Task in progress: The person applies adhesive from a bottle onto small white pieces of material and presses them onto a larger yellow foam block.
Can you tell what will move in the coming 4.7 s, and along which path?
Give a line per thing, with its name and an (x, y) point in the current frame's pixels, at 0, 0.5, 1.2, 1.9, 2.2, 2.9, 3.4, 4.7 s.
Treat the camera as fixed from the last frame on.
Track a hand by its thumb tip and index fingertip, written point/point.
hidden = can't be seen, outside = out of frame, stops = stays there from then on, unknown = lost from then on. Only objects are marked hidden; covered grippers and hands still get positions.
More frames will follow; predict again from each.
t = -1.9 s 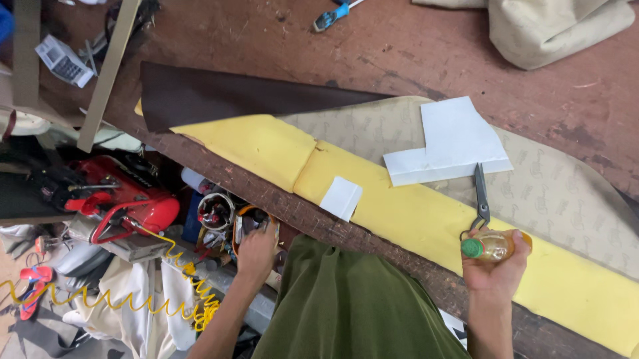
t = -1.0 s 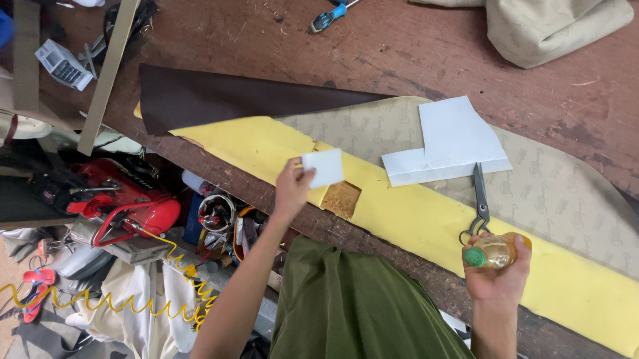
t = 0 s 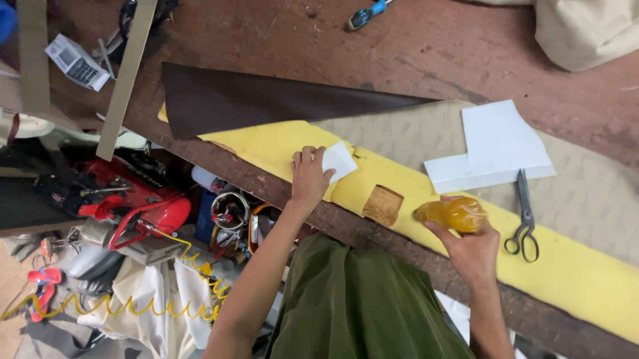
plastic bottle of amber glue with green cap: (451, 213) (411, 215) (390, 221) (385, 229) (402, 243) (401, 225) (410, 220) (409, 233)
small white square patch: (337, 162) (334, 170) (341, 171) stops
right hand: (430, 224)/(443, 202) (390, 217)/(408, 202) (377, 219)/(393, 204) (369, 230)/(383, 211) (383, 242)/(400, 223) (389, 226)/(408, 209) (392, 224)/(410, 210) (392, 230)/(415, 220)

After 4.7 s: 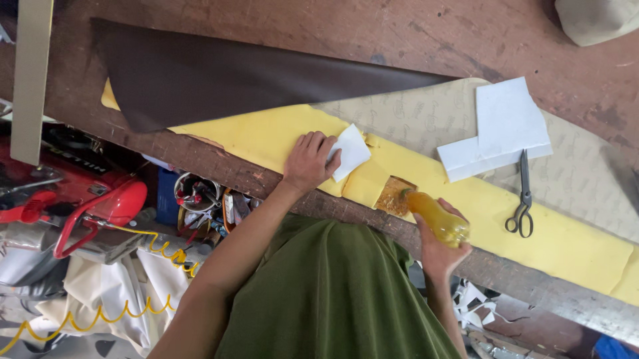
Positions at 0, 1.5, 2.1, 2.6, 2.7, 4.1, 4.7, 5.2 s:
plastic bottle of amber glue with green cap: (437, 218) (430, 214) (434, 218) (409, 219) (410, 221) (417, 216) stops
right hand: (419, 216)/(442, 205) (424, 216)/(429, 206) (417, 221)/(437, 206) (405, 227)/(406, 211) (402, 229)/(406, 211) (406, 221)/(421, 204) (409, 224)/(415, 203) (408, 227)/(412, 206)

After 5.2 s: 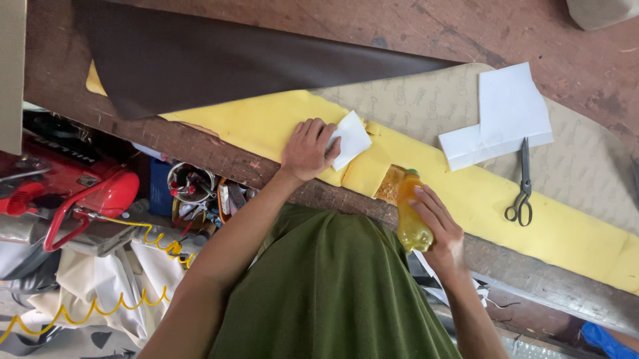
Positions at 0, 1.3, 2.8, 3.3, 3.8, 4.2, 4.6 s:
plastic bottle of amber glue with green cap: (412, 211) (465, 182) (469, 193) (479, 203) (456, 210) (445, 221) (445, 229)
small white square patch: (348, 140) (385, 170) (386, 177) (388, 167) (399, 163) (397, 165) (399, 158)
left hand: (338, 141)/(331, 128) (376, 167)/(385, 142) (381, 173)/(396, 149) (382, 166)/(395, 143) (388, 148)/(401, 141) (390, 146)/(404, 140) (388, 139)/(403, 132)
right hand: (405, 219)/(409, 198) (438, 183)/(466, 161) (444, 195)/(474, 169) (451, 206)/(480, 182) (429, 216)/(463, 188) (421, 224)/(452, 195) (415, 234)/(446, 205)

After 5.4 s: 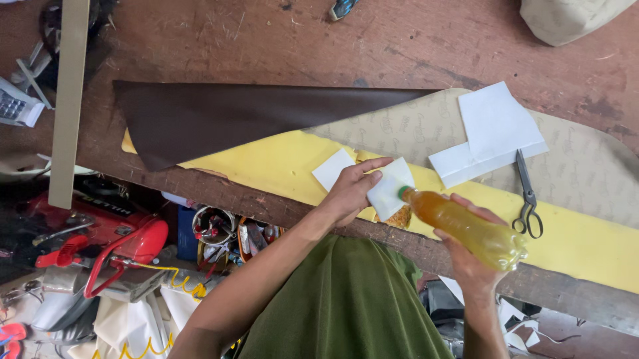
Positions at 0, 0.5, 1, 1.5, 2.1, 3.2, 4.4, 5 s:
plastic bottle of amber glue with green cap: (466, 228) (448, 235) (442, 239) (453, 238) (453, 231) (461, 225) (467, 221) (467, 217)
small white square patch: (389, 188) (398, 188) (395, 189) (396, 190) (400, 191) (402, 204) (395, 206) (406, 187)
left hand: (379, 173)/(392, 163) (386, 170)/(391, 170) (379, 174)/(394, 172) (383, 178)/(396, 173) (374, 182)/(394, 179) (383, 192)/(387, 188) (385, 197)/(395, 187) (386, 185)/(393, 176)
right hand: (436, 232)/(469, 208) (426, 237)/(457, 214) (418, 245)/(446, 218) (424, 243)/(456, 215) (426, 236)/(457, 212) (435, 224)/(467, 201) (439, 220)/(468, 197) (440, 220)/(472, 197)

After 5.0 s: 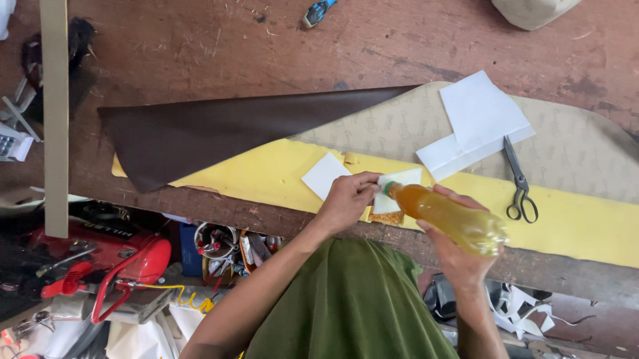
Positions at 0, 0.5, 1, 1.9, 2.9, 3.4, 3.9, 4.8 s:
plastic bottle of amber glue with green cap: (448, 216) (466, 216) (452, 238) (539, 148) (540, 62) (549, 70) stops
small white square patch: (395, 189) (392, 190) (390, 178) (372, 177) (386, 203) (384, 202) (378, 199) (374, 201)
left hand: (375, 189)/(382, 179) (373, 187)/(380, 181) (371, 179)/(376, 174) (357, 187)/(357, 181) (388, 229)/(385, 216) (389, 228)/(385, 216) (383, 227)/(380, 216) (383, 225)/(377, 216)
right hand: (428, 220)/(456, 195) (438, 216)/(465, 193) (427, 242)/(454, 217) (550, 136)/(513, 139) (545, 47)/(501, 63) (480, 125)/(469, 120) (382, 188)/(395, 174) (371, 188)/(390, 172)

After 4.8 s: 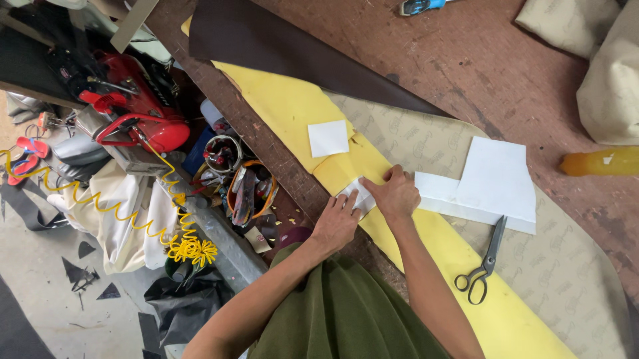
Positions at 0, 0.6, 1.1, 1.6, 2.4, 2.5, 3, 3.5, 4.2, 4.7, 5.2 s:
left hand: (351, 222)/(352, 212) (350, 224)/(354, 209) (350, 216)/(363, 197) (355, 214)/(370, 196) (354, 216)/(373, 198) (354, 216)/(373, 200) (356, 217)/(373, 200) (355, 218)/(375, 198) (357, 214)/(377, 199) stops
right hand: (361, 182)/(388, 181) (359, 181)/(387, 181) (378, 184)/(396, 180) (379, 213)/(392, 203) (384, 211)/(392, 202) (381, 212)/(393, 203) (380, 216)/(393, 202) stops

